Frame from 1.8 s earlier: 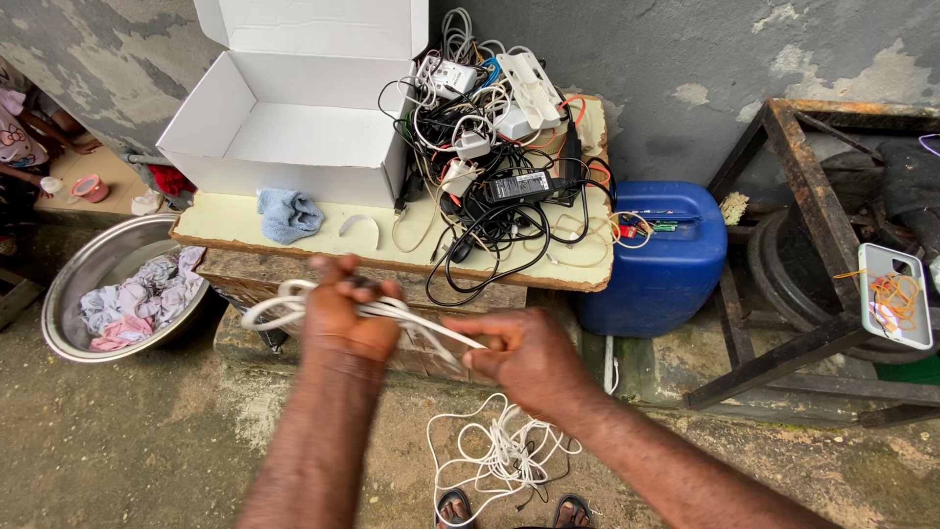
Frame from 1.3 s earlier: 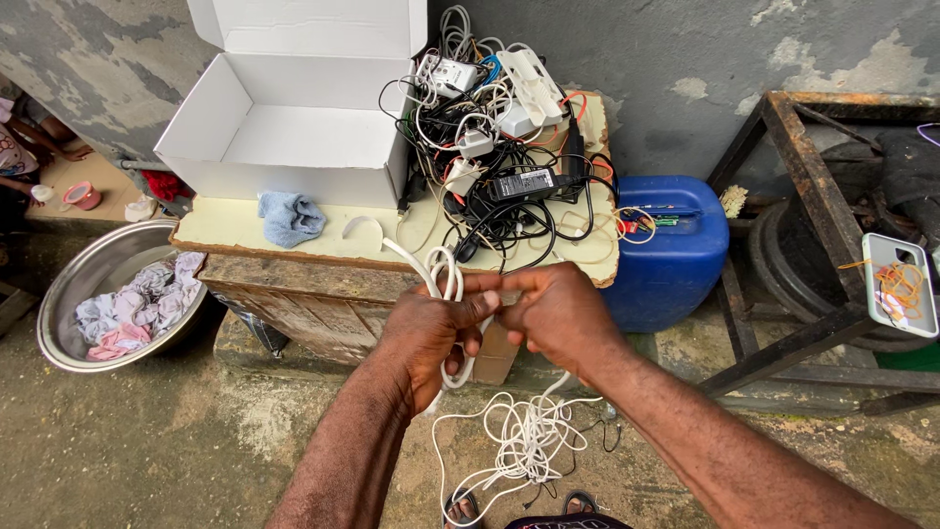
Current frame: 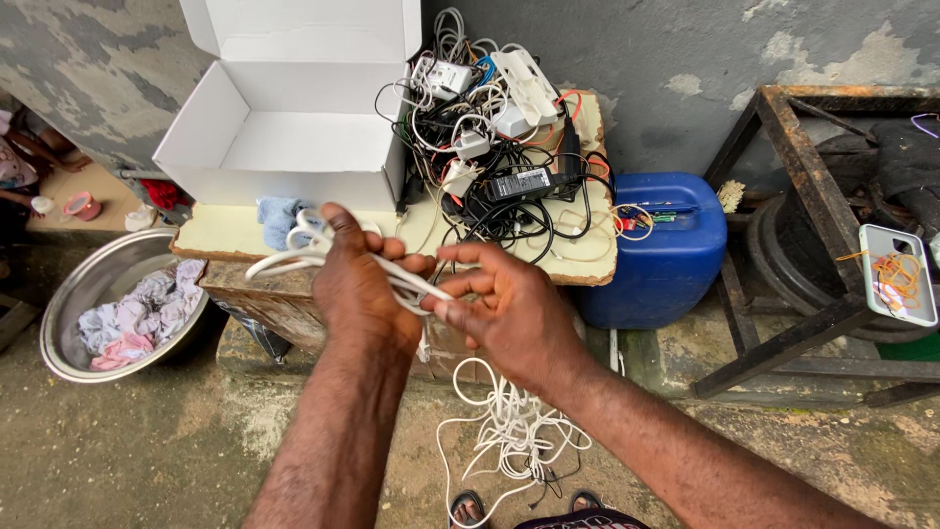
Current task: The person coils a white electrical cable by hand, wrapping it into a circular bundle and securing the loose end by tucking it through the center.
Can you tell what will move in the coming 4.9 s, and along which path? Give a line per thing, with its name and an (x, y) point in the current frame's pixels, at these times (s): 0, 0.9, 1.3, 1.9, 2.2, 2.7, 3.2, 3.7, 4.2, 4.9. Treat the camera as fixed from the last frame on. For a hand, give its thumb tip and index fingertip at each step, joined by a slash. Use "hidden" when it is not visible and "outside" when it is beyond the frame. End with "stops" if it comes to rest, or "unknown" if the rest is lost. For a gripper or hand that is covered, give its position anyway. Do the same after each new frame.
long white electrical cable: (385, 270) (457, 274) (444, 290) (366, 286) (358, 241) (408, 267) (424, 298) (410, 288) (328, 265) (431, 261)
left hand: (327, 210)/(371, 239) (488, 288)/(483, 294) (482, 302)/(482, 307) (356, 220)/(354, 223) (382, 221)/(371, 234) (442, 250)/(447, 273) (402, 224)/(423, 253) (384, 219)/(405, 244) (251, 208)/(288, 232) (458, 280)/(460, 286)
right hand: (442, 310)/(442, 257) (486, 295)/(478, 294) (534, 201)/(505, 211) (501, 301)/(490, 296) (469, 302)/(455, 272) (485, 297)/(471, 276) (446, 322)/(445, 301) (456, 343)/(424, 280) (470, 362)/(459, 315) (498, 305)/(502, 271)

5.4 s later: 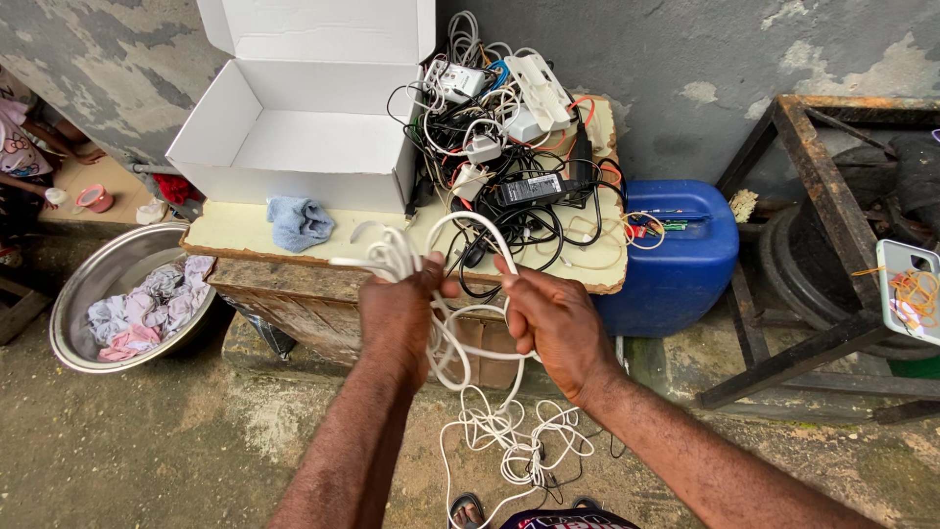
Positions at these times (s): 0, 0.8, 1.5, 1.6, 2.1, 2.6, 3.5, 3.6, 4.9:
long white electrical cable: (438, 312) (409, 275) (401, 297) (367, 292) (344, 315) (480, 304) (342, 288) (337, 293) (431, 276)
left hand: (431, 258)/(435, 270) (439, 256)/(445, 263) (354, 248)/(379, 258) (303, 232)/(335, 243) (295, 217)/(309, 235) (513, 346)/(501, 338) (331, 229)/(333, 229) (325, 235)/(327, 235) (481, 278)/(473, 286)
right hand: (506, 282)/(497, 264) (471, 319)/(466, 276) (474, 346)/(476, 302) (490, 378)/(495, 374) (519, 373)/(517, 379) (520, 339)/(514, 324) (607, 380)/(579, 363) (629, 375)/(609, 351) (526, 286)/(510, 276)

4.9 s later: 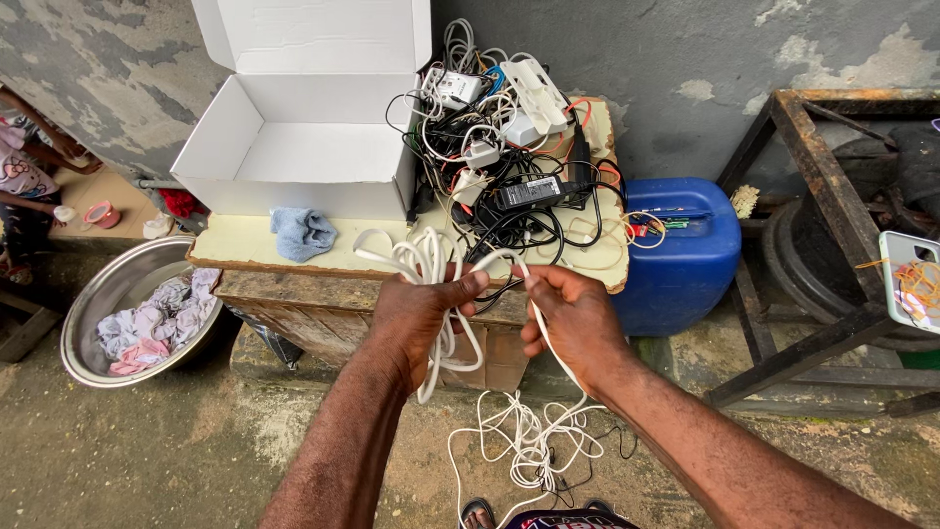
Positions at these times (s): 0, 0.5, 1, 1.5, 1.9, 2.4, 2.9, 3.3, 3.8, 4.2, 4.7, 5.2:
long white electrical cable: (433, 273) (440, 266) (438, 275) (439, 281) (486, 310) (436, 359) (524, 330) (397, 284) (404, 261) (397, 265) (409, 264) (451, 285)
left hand: (483, 274)/(475, 282) (494, 257)/(481, 273) (482, 251)/(478, 272) (486, 257)/(500, 253) (444, 256)/(472, 266) (430, 263)/(444, 289) (562, 345)/(552, 336) (403, 242)/(397, 238) (440, 247)/(437, 263) (444, 255)/(447, 265) (449, 250)/(460, 248) (421, 235)/(437, 237)
right hand: (528, 282)/(512, 271) (480, 296)/(475, 284) (480, 308)/(476, 285) (490, 327)/(486, 291) (507, 347)/(509, 302) (592, 390)/(586, 387) (569, 306)/(565, 280) (514, 320)/(502, 292) (455, 294)/(456, 264) (438, 323)/(437, 301) (451, 314)/(454, 275) (476, 327)/(478, 265)

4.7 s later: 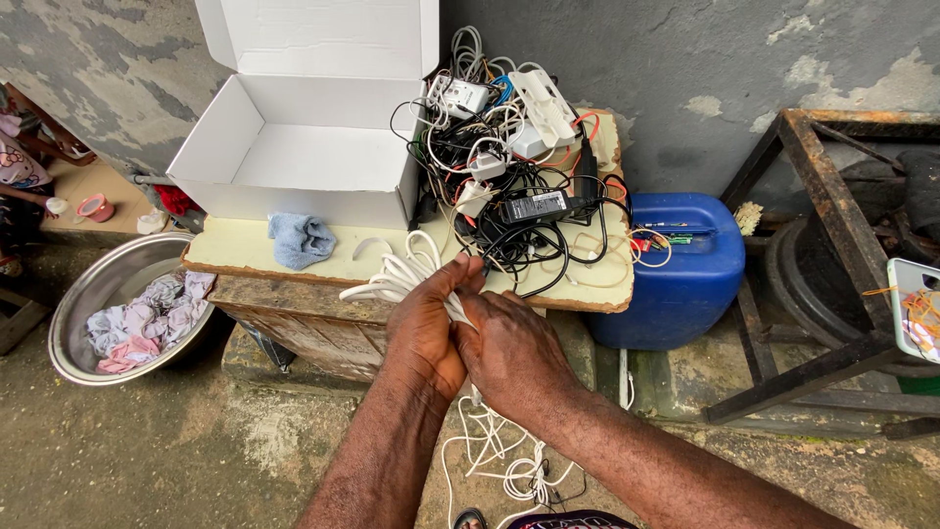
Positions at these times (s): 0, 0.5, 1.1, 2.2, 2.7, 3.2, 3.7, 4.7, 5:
long white electrical cable: (417, 276) (461, 300) (335, 333) (420, 283) (456, 307) (480, 347) (495, 336) (334, 328) (504, 321)
left hand: (459, 263)/(470, 261) (431, 247)/(447, 249) (263, 256)/(280, 293) (463, 299)/(456, 298) (493, 309)/(488, 297) (490, 298)/(506, 293) (499, 282)/(506, 281) (309, 235)/(331, 233) (547, 348)/(543, 340)
right hand: (460, 329)/(464, 288) (486, 345)/(489, 280) (557, 379)/(546, 375) (543, 347)/(533, 337) (504, 353)/(495, 328) (499, 355)/(498, 328) (496, 368)/(504, 319) (582, 372)/(572, 364) (566, 346)/(557, 341)

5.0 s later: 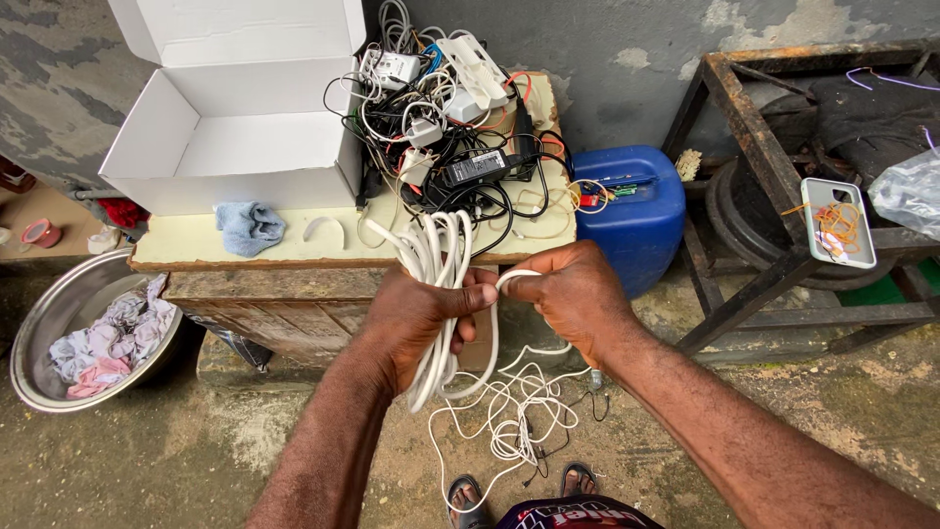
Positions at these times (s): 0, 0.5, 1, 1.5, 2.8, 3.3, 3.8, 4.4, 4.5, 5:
long white electrical cable: (444, 272) (352, 235) (435, 260) (456, 285) (483, 283) (415, 291) (398, 302) (338, 300) (372, 305) (501, 302)
left hand: (482, 289)/(481, 284) (392, 231)/(376, 226) (480, 254)/(471, 258) (457, 235)/(449, 246) (523, 260)/(533, 261) (360, 222)/(382, 237) (429, 268)/(434, 261) (333, 250)/(345, 251) (374, 264)/(393, 259) (490, 255)/(495, 261)
right hand: (506, 289)/(498, 285) (508, 304)/(500, 283) (482, 269)/(475, 240) (460, 275)/(450, 247) (519, 317)/(523, 310) (508, 348)/(494, 333) (492, 302)/(488, 292) (491, 306)/(475, 279) (490, 293)/(478, 260) (516, 293)/(504, 281)

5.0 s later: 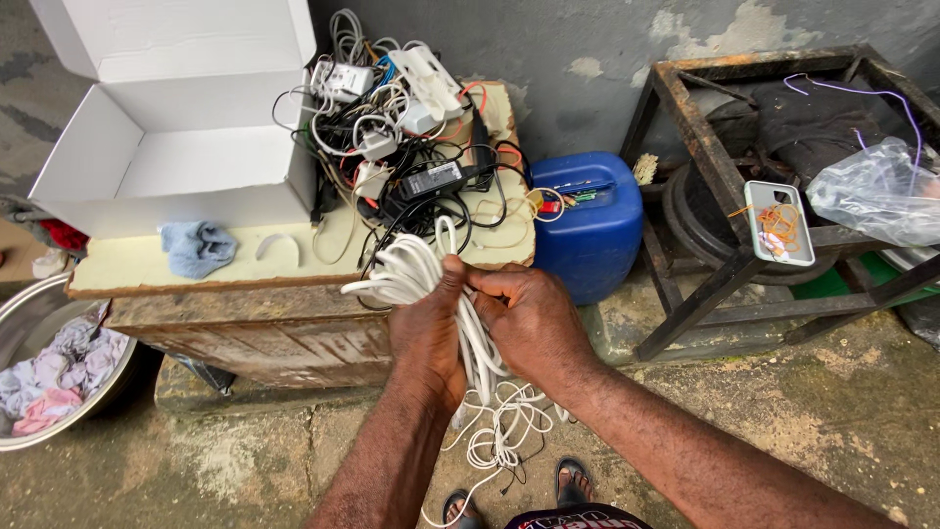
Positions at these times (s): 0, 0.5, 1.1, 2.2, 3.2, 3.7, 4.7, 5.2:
long white electrical cable: (461, 306) (468, 269) (455, 268) (428, 252) (440, 278) (429, 269) (428, 286) (462, 239)
left hand: (449, 259)/(456, 265) (465, 220)/(474, 229) (470, 230)/(483, 236) (462, 272)/(467, 273) (459, 234)/(449, 241) (424, 222)/(429, 226) (426, 237)/(420, 235) (503, 247)/(499, 227)
right hand: (475, 296)/(464, 284) (476, 280)/(483, 250) (464, 296)/(467, 282) (488, 263)/(478, 256) (464, 284)/(460, 280) (437, 293)/(443, 262) (442, 301)/(451, 286) (421, 262)/(464, 149)

